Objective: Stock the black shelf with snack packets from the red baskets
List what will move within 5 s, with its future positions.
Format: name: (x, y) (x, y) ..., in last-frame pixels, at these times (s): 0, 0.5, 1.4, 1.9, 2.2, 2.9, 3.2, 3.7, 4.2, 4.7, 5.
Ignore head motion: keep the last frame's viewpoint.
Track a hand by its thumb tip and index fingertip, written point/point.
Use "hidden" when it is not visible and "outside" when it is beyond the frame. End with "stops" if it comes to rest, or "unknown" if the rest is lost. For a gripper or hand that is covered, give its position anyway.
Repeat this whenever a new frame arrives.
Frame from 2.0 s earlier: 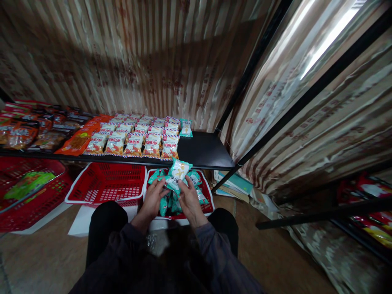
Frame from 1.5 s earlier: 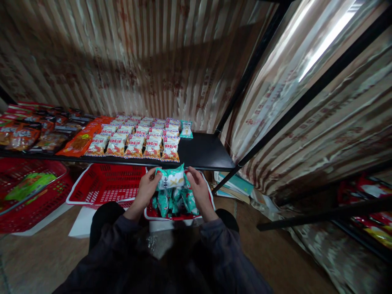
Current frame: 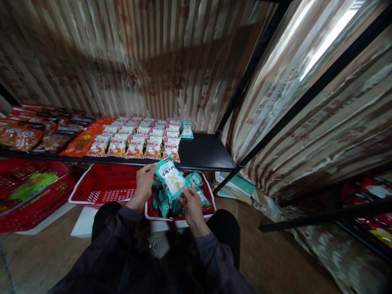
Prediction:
teal and white snack packet: (171, 177) (172, 177) (172, 179) (172, 177) (173, 176) (171, 179) (168, 181) (164, 182) (171, 184) (172, 185) (161, 173)
left hand: (158, 164)/(158, 166) (160, 159)/(160, 165) (165, 161)/(163, 163) (168, 175)/(164, 170) (169, 177)/(163, 169) (165, 170)/(165, 169) (163, 167)/(162, 169) (160, 166)/(159, 167) (169, 177)/(169, 172) (171, 186)/(170, 179) (162, 175)/(160, 172)
right hand: (183, 186)/(187, 191) (184, 189)/(187, 196) (184, 190)/(186, 194) (182, 185)/(185, 189) (180, 186)/(184, 187) (174, 196)/(166, 193) (172, 199)/(164, 198) (181, 180)/(181, 175) (183, 168)/(184, 172) (183, 169)/(186, 169) (179, 176)/(179, 176)

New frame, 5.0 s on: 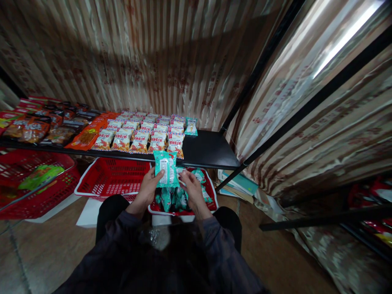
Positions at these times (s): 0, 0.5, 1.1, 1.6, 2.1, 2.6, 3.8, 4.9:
teal and white snack packet: (166, 169) (167, 169) (168, 173) (170, 173) (175, 174) (178, 174) (177, 180) (186, 176)
left hand: (167, 171)/(165, 168) (168, 168)/(166, 167) (167, 169)/(165, 167) (170, 171)/(167, 169) (167, 171)/(171, 168) (171, 172)/(168, 169) (169, 166)/(168, 168) (177, 167)/(176, 168)
right hand: (183, 172)/(183, 172) (174, 183)/(175, 181) (177, 187)/(181, 175) (179, 188)/(177, 174) (172, 188)/(177, 176) (181, 184)/(182, 177) (187, 191)/(184, 189) (189, 188)/(190, 187)

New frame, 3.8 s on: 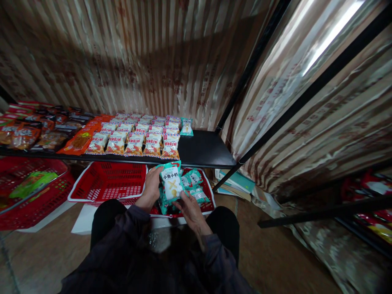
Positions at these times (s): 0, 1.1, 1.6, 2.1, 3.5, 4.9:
teal and white snack packet: (172, 181) (181, 177) (184, 175) (190, 172) (194, 130) (189, 129)
left hand: (164, 168)/(162, 170) (172, 169)/(171, 170) (179, 178)/(176, 175) (185, 175)/(180, 171) (192, 138)/(188, 133) (189, 135)/(184, 132)
right hand: (182, 192)/(179, 190) (184, 189)/(186, 189) (187, 188)/(187, 186) (193, 180)/(192, 176) (196, 135)/(196, 136) (190, 135)/(193, 132)

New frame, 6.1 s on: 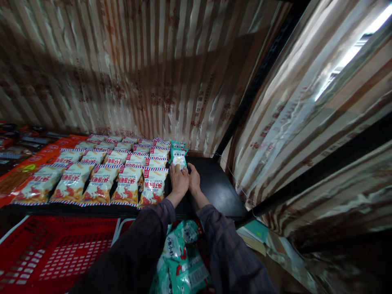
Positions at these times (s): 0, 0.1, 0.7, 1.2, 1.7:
teal and white snack packet: hidden hidden (173, 247) (166, 258) (162, 265)
left hand: (183, 171)/(177, 166) (184, 174)/(182, 169) (169, 266)/(169, 246) outside/(166, 272) outside/(165, 282)
right hand: (185, 168)/(186, 164) (186, 172)/(186, 167) (182, 252)/(178, 236) (174, 263)/(173, 251) (177, 265)/(176, 258)

